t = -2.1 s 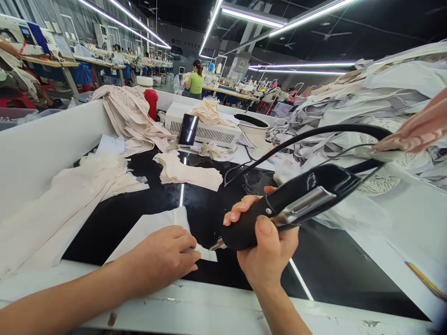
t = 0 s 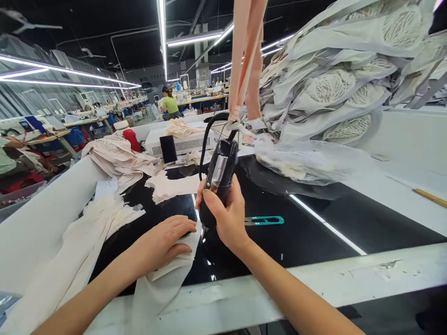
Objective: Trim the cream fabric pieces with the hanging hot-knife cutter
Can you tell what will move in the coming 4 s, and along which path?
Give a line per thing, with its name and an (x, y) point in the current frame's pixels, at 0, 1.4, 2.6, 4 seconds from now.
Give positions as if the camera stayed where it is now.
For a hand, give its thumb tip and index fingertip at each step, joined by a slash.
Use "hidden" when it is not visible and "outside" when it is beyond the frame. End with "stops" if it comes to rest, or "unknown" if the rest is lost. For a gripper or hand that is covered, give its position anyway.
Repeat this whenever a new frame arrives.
black hot-knife cutter: (219, 180) (207, 190) (212, 190) (199, 172)
left hand: (187, 248)/(195, 234) (187, 256)/(201, 232) (174, 250)/(184, 247) (181, 240)/(189, 237)
right hand: (200, 188)/(209, 184) (187, 203)/(196, 195) (187, 204)/(199, 196) (182, 180)/(193, 168)

